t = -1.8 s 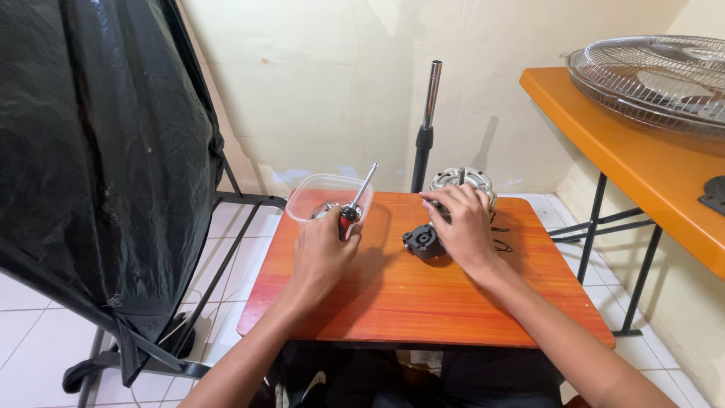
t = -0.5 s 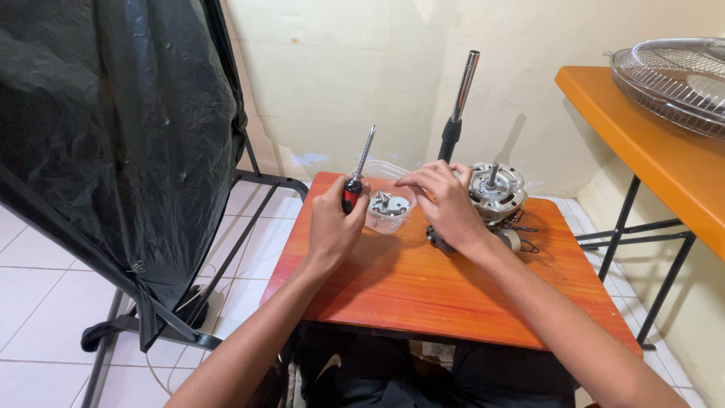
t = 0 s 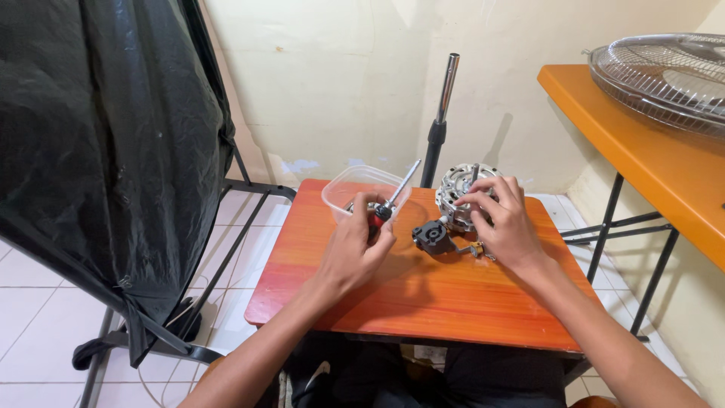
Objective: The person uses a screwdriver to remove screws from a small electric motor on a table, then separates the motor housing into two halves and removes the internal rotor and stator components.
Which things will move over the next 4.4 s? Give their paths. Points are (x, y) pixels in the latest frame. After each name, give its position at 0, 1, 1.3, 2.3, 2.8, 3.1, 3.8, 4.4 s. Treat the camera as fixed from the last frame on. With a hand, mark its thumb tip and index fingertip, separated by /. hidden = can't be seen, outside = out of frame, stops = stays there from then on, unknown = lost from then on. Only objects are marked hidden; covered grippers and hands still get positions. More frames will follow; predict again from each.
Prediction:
red and black screwdriver: (387, 207) (415, 238) (415, 239) (416, 239) (417, 236) (421, 236) (413, 230) (413, 233)
left hand: (387, 228)/(381, 208) (411, 251)/(409, 236) (410, 251)/(408, 238) (412, 250)/(409, 235) (407, 253)/(413, 236) (410, 255)/(417, 238) (404, 251)/(404, 234) (406, 250)/(405, 235)
right hand: (472, 208)/(461, 205) (461, 225)/(454, 210) (461, 224)/(455, 207) (462, 224)/(454, 209) (462, 224)/(452, 209) (463, 225)/(454, 212) (461, 228)/(451, 211) (449, 212)/(455, 201)

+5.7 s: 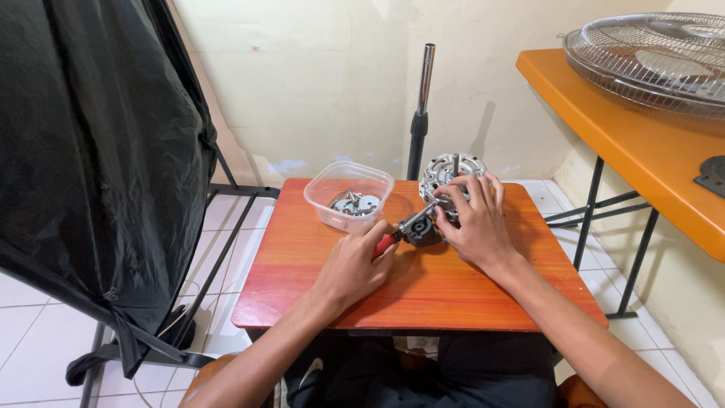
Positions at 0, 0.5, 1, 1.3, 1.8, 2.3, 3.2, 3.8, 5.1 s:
left hand: (394, 248)/(388, 236) (397, 239)/(387, 229) (401, 240)/(383, 240) (402, 240)/(387, 243) (403, 239)/(388, 248) (401, 243)/(382, 244) (395, 251)/(377, 241) (393, 235)/(380, 236) (388, 230)/(367, 221)

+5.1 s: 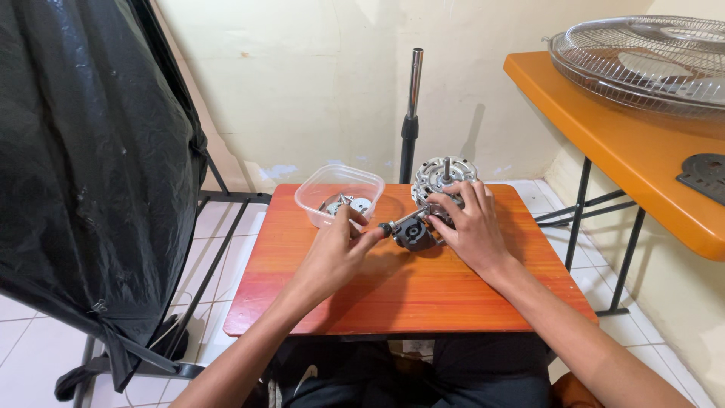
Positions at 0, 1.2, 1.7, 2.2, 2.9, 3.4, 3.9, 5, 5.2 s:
red and black screwdriver: (385, 229) (383, 227) (385, 229) (385, 228) (381, 229) (380, 230) (377, 232) (310, 175) (307, 181)
left hand: (380, 233)/(359, 225) (379, 244)/(359, 222) (387, 249)/(367, 220) (381, 229)/(362, 225) (365, 227)/(365, 231) (379, 237)/(367, 234) (371, 235)/(364, 240) (317, 179)/(304, 185) (336, 200)/(300, 185)
right hand: (430, 219)/(432, 198) (430, 217)/(430, 200) (430, 218)/(431, 198) (428, 215)/(431, 198) (428, 211)/(429, 200) (427, 212)/(429, 204) (427, 217)/(425, 206) (375, 188)/(375, 179) (359, 201)/(360, 195)

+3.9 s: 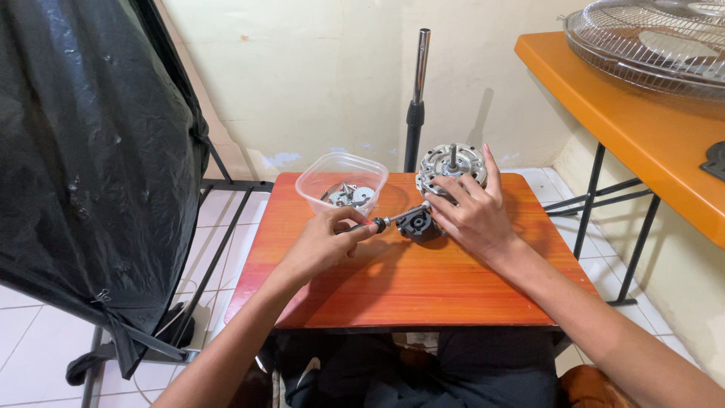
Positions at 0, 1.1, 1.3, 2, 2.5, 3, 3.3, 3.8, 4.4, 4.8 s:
red and black screwdriver: (379, 224) (310, 166) (307, 172) (316, 172) (320, 174) (299, 170) (310, 171) (336, 181) (382, 219) (385, 222)
clear plastic parts container: (341, 186) (344, 189) (341, 184) (340, 192) (341, 193) (338, 194) (336, 197) (326, 196) stops
left hand: (373, 228)/(366, 233) (316, 171)/(304, 176) (337, 192)/(299, 177) (322, 197)/(312, 169) (324, 198)/(317, 174) (311, 182)/(297, 175) (318, 187)/(307, 170) (346, 198)/(332, 178) (382, 234)/(373, 213) (382, 238)/(374, 216)
right hand: (432, 209)/(429, 197) (377, 179)/(377, 169) (360, 192)/(362, 186) (366, 200)/(362, 191) (380, 192)/(365, 181) (393, 186)/(379, 176) (418, 171)/(399, 167) (441, 201)/(440, 191) (425, 232)/(423, 196) (424, 219)/(437, 182)

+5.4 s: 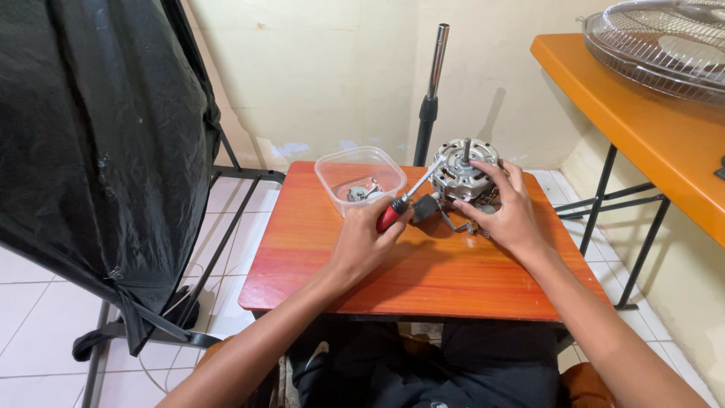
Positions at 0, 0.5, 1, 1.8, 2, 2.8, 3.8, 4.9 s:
red and black screwdriver: (403, 202) (432, 204) (460, 173) (510, 137) (535, 114) (502, 130) (486, 113) (414, 160)
electric fan motor: (463, 181) (463, 181) (474, 177) (484, 184) (500, 174) (461, 214) (463, 212) (478, 209)
left hand: (407, 217)/(399, 212) (435, 225)/(420, 202) (453, 189)/(438, 178) (496, 155)/(458, 156) (512, 134)/(476, 130) (486, 148)/(451, 145) (496, 134)/(458, 153) (399, 163)/(382, 152)
right hand: (456, 206)/(473, 162) (448, 227)/(471, 164) (461, 213)/(491, 159) (466, 202)/(494, 156) (477, 186)/(506, 141) (468, 229)/(481, 179) (470, 211)/(489, 147) (457, 231)/(508, 142)

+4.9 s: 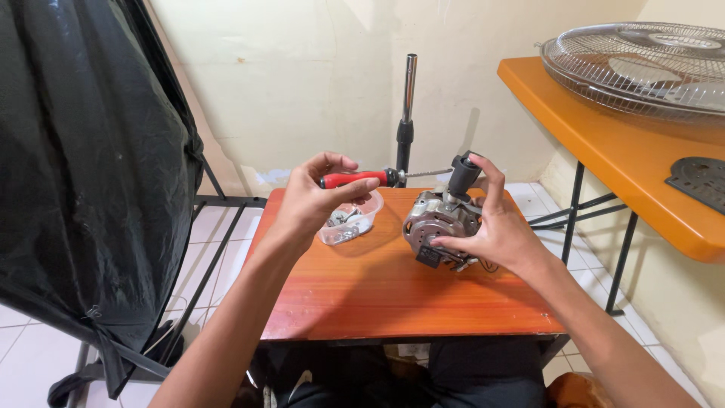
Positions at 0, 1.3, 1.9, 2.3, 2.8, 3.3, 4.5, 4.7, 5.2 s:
red and black screwdriver: (385, 178) (386, 171) (386, 174) (386, 161) (407, 142) (447, 131) (463, 105) (460, 93) (456, 140)
left hand: (370, 182)/(355, 172) (370, 157)/(347, 140) (407, 177)/(347, 147) (420, 174)/(345, 123) (422, 164)/(384, 72) (468, 143)/(465, 58) (494, 68)/(489, 86) (484, 67)/(478, 96) (484, 65)/(476, 97)
right hand: (433, 244)/(474, 156) (466, 215)/(464, 153) (459, 206)/(457, 154) (452, 214)/(455, 154) (443, 238)/(456, 153) (440, 234)/(461, 154) (435, 231)/(463, 162) (440, 230)/(461, 160) (443, 230)/(461, 158)

